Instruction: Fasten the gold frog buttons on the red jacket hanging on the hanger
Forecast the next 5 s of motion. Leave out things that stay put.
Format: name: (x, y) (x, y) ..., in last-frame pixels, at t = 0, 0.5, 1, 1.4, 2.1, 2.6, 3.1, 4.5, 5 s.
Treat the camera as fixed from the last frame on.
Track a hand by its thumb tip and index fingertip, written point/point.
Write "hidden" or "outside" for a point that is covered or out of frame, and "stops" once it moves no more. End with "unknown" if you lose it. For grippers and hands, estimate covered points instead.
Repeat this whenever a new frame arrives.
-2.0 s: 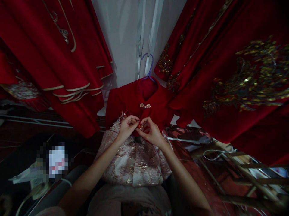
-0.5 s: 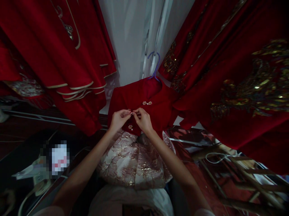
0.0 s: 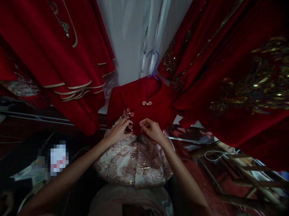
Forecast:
red jacket with gold frog buttons: (141, 108) (141, 107) (141, 108) (140, 107) (141, 108) (140, 107) (141, 107) (141, 109) (144, 113)
left hand: (132, 130)/(132, 124) (131, 130)/(133, 130) (131, 131)/(132, 129) (130, 131)/(132, 129) (129, 126)/(129, 125) (133, 131)/(132, 131) (133, 131)/(133, 131) (134, 111)/(135, 113) (150, 106)/(150, 104)
right hand: (141, 124)/(139, 124) (139, 132)/(141, 131) (134, 130)/(137, 131) (134, 130)/(136, 131) (142, 122)/(143, 122) (136, 132)/(136, 130) (136, 131)/(136, 130) (139, 138)/(142, 136) (148, 140)/(148, 139)

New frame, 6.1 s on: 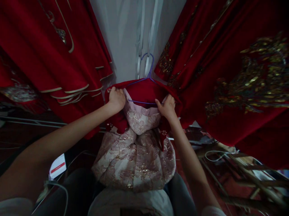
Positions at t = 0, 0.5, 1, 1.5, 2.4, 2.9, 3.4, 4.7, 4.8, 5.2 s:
red jacket with gold frog buttons: (142, 92) (145, 92) (146, 99) (117, 121) stops
left hand: (124, 96)/(124, 96) (124, 96)/(121, 89) (121, 98)/(117, 94) (123, 95)/(124, 92) (139, 111)/(138, 114) (144, 115)/(144, 115) (141, 117)/(142, 118) (106, 97)/(108, 99) (106, 97)/(109, 98) (120, 89)/(122, 92)
right hand: (157, 99)/(167, 94) (163, 95)/(172, 94) (170, 99)/(176, 102) (178, 96)/(177, 96) (159, 114)/(156, 115) (179, 110)/(177, 109) (190, 111)/(190, 111) (171, 94)/(172, 96) stops

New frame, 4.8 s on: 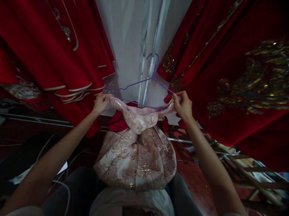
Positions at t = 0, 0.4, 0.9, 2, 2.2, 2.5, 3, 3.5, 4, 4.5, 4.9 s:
red jacket with gold frog buttons: (117, 122) (117, 122) (119, 120) (132, 101) (129, 102) (130, 105) (130, 105) (132, 101) (142, 96) (146, 95) (147, 98)
pink and gold brocade dress: (137, 149) (137, 148) (139, 148) (141, 151) (141, 152) (143, 155) (142, 154) (138, 151) stops
left hand: (109, 96)/(111, 98) (123, 88)/(124, 92) (122, 106)/(119, 102) (134, 98)/(132, 101) (135, 105)/(134, 108) (146, 121)/(146, 122) (141, 122)/(142, 122) (138, 117)/(138, 117) (132, 94)/(131, 94) (132, 98)/(130, 98) (133, 100)/(131, 99)
right hand: (174, 95)/(175, 96) (174, 95)/(176, 97) (174, 95)/(175, 98) (176, 97)/(179, 101) (176, 98)/(179, 102) (177, 99)/(179, 103) (162, 99)/(165, 103) (154, 96)/(159, 94) (167, 89)/(168, 84) (198, 99)/(194, 92) (189, 115)/(184, 109)

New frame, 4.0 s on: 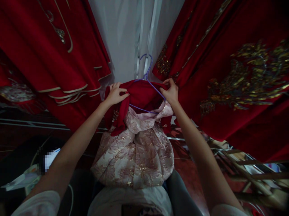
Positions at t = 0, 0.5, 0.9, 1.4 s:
red jacket with gold frog buttons: (138, 96) (141, 95) (142, 98) (142, 102)
left hand: (128, 95)/(127, 94) (128, 98)/(127, 98) (129, 100)/(127, 100) (131, 102)/(129, 101)
right hand: (162, 89)/(163, 84) (191, 98)/(187, 91) (183, 113)/(178, 108) (147, 117)/(146, 116)

